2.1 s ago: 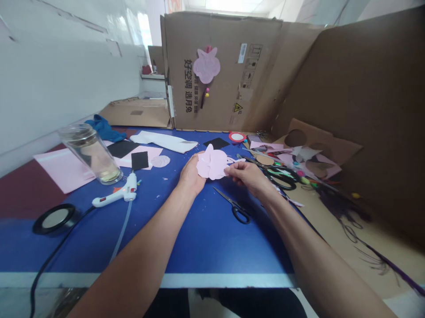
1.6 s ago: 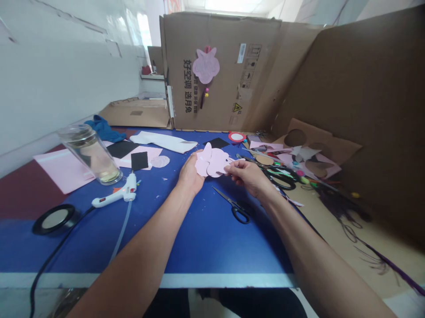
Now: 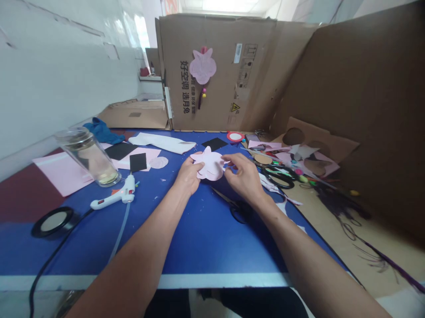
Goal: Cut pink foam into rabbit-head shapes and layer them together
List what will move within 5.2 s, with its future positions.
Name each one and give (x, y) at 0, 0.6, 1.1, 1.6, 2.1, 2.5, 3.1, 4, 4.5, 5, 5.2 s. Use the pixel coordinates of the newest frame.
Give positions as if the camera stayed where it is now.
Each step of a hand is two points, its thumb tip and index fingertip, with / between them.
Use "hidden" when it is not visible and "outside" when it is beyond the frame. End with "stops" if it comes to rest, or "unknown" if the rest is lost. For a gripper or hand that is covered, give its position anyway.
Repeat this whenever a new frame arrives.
large pink foam rabbit-head base: (209, 166) (204, 161) (212, 167) (217, 170) (216, 170) (216, 171) (219, 174) (220, 170) (225, 175) stops
small pale pink rabbit-head cutout: (211, 164) (206, 159) (216, 165) (219, 166) (218, 167) (218, 168) (221, 171) (221, 169) (226, 174) stops
left hand: (206, 165)/(202, 151) (200, 159)/(197, 146) (211, 163)/(211, 152) (216, 165)/(216, 157) (216, 165)/(215, 156) (216, 167)/(213, 156) (218, 169)/(216, 159) (218, 169)/(218, 163) (224, 173)/(222, 168) stops
right hand: (227, 169)/(220, 160) (245, 152)/(246, 150) (229, 160)/(231, 159) (226, 162)/(229, 164) (225, 162)/(229, 166) (224, 163)/(228, 167) (224, 165)/(226, 158) (224, 171)/(226, 159) (226, 165)/(229, 153) (227, 162)/(228, 155) (225, 167)/(227, 156)

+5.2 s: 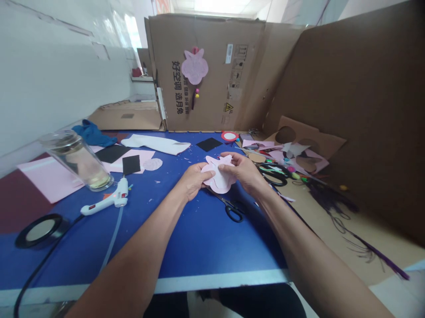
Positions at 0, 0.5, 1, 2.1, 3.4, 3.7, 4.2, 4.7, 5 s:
large pink foam rabbit-head base: (219, 176) (217, 181) (209, 168) (208, 174) (205, 173) (207, 174) (205, 169) (212, 173) (211, 171)
small pale pink rabbit-head cutout: (220, 174) (218, 179) (210, 167) (209, 173) (206, 172) (208, 173) (206, 169) (213, 173) (212, 170)
pink foam rabbit-head outline: (231, 169) (231, 169) (231, 169) (230, 171) (234, 153) (231, 151) (204, 164) (215, 169) (215, 167)
left hand: (219, 173)/(217, 169) (218, 170)/(216, 170) (204, 166)/(203, 164) (203, 171)/(202, 168) (200, 169)/(200, 168) (205, 170)/(203, 167) (203, 169)/(201, 163) (207, 170)/(207, 165) (207, 170)/(206, 163)
right hand: (219, 167)/(221, 156) (217, 172)/(217, 159) (244, 155)/(246, 149) (241, 165)/(240, 165) (242, 147)/(241, 151) (245, 144)/(244, 149) (221, 160)/(218, 156) (223, 160)/(227, 163) (224, 160)/(229, 163)

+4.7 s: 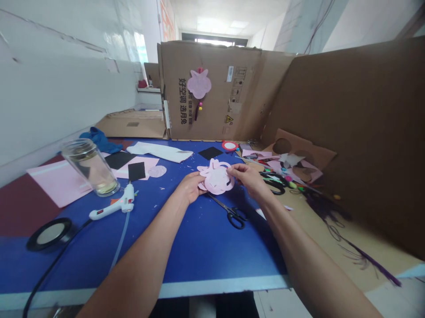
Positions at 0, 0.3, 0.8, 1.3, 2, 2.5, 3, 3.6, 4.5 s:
large pink foam rabbit-head base: (214, 180) (213, 179) (212, 177) (212, 176) (214, 178) (213, 178) (213, 178) (214, 181) (220, 191)
small pale pink rabbit-head cutout: (216, 180) (215, 178) (213, 175) (214, 175) (215, 177) (215, 177) (215, 177) (216, 180) (220, 189)
pink foam rabbit-head outline: (219, 177) (219, 175) (220, 172) (221, 172) (215, 176) (215, 175) (214, 177) (214, 178) (220, 189)
left hand: (210, 178)/(210, 173) (210, 177)/(209, 171) (207, 173)/(206, 169) (208, 174)/(209, 171) (211, 175)/(209, 170) (202, 160)/(212, 167) (213, 176)/(211, 171) (211, 177)/(210, 172) (219, 186)/(217, 182)
right hand: (226, 169)/(229, 172) (227, 169)/(231, 171) (230, 167)/(235, 169) (231, 166)/(233, 169) (222, 171)/(228, 174) (223, 171)/(230, 173) (223, 171)/(228, 174) (222, 171)/(226, 170) (218, 177)/(219, 175)

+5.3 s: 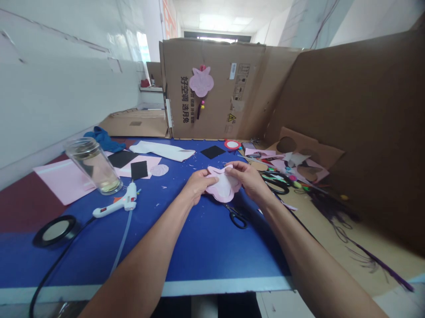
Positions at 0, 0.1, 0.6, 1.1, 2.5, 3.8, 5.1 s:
large pink foam rabbit-head base: (222, 185) (223, 186) (222, 187) (219, 185) (217, 181) (221, 173) (220, 181)
small pale pink rabbit-head cutout: (223, 185) (223, 186) (222, 187) (219, 185) (217, 181) (221, 174) (220, 181)
pink foam rabbit-head outline: (222, 184) (223, 184) (222, 186) (219, 184) (217, 179) (221, 171) (220, 179)
left hand: (220, 180)/(219, 174) (220, 181)/(219, 174) (222, 177)/(220, 175) (216, 171)/(213, 175) (216, 175)/(213, 172) (218, 178)/(216, 172) (219, 174)/(216, 169)

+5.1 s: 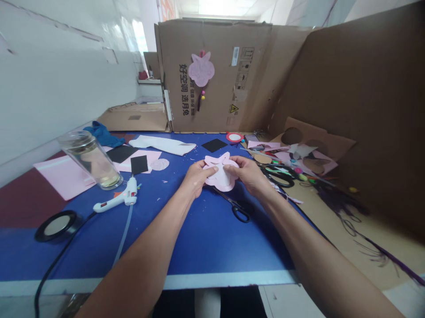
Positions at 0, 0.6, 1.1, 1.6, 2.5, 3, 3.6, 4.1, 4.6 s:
large pink foam rabbit-head base: (221, 174) (225, 183) (222, 176) (224, 171) (225, 177) (222, 180) stops
small pale pink rabbit-head cutout: (221, 174) (225, 183) (222, 176) (224, 171) (225, 177) stops
pink foam rabbit-head outline: (221, 172) (225, 182) (222, 175) (224, 170) (225, 176) (222, 180) stops
left hand: (221, 167)/(217, 162) (224, 176)/(223, 170) (220, 172)/(219, 166) (216, 167)/(217, 167) (222, 166)/(217, 171) (221, 165)/(219, 167) stops
right hand: (224, 167)/(225, 162) (224, 169)/(224, 159) (227, 165)/(227, 158) (230, 162)/(230, 157) (226, 162)/(229, 163) stops

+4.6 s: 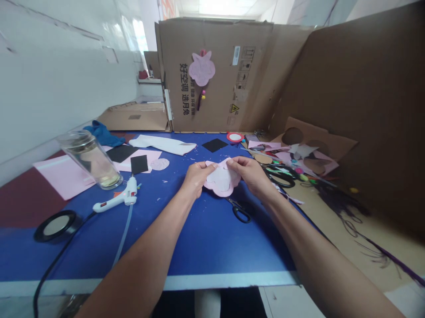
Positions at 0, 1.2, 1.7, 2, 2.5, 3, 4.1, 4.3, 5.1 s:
large pink foam rabbit-head base: (222, 178) (216, 170) (214, 167) (215, 168) (214, 168) (217, 170) (221, 164) stops
small pale pink rabbit-head cutout: (222, 178) (216, 169) (215, 168) (215, 169) (216, 169) (217, 170) (221, 165) (222, 163) (223, 162)
pink foam rabbit-head outline: (222, 178) (216, 169) (214, 167) (215, 167) (214, 167) (217, 169) (221, 163) (222, 161) (223, 160)
left hand: (221, 164)/(218, 166) (212, 161)/(210, 160) (214, 164)/(212, 159) (214, 164)/(212, 159) (215, 165)/(213, 159) (217, 166)/(215, 161) (216, 164)/(216, 164) (216, 164)/(215, 165) (213, 161)/(213, 164)
right hand: (226, 161)/(228, 166) (219, 173)/(221, 169) (221, 169)/(227, 173) (220, 169)/(228, 172) (221, 168)/(228, 172) (219, 169)/(222, 170) (225, 163)/(225, 164) (227, 161)/(227, 162) (228, 159)/(227, 162)

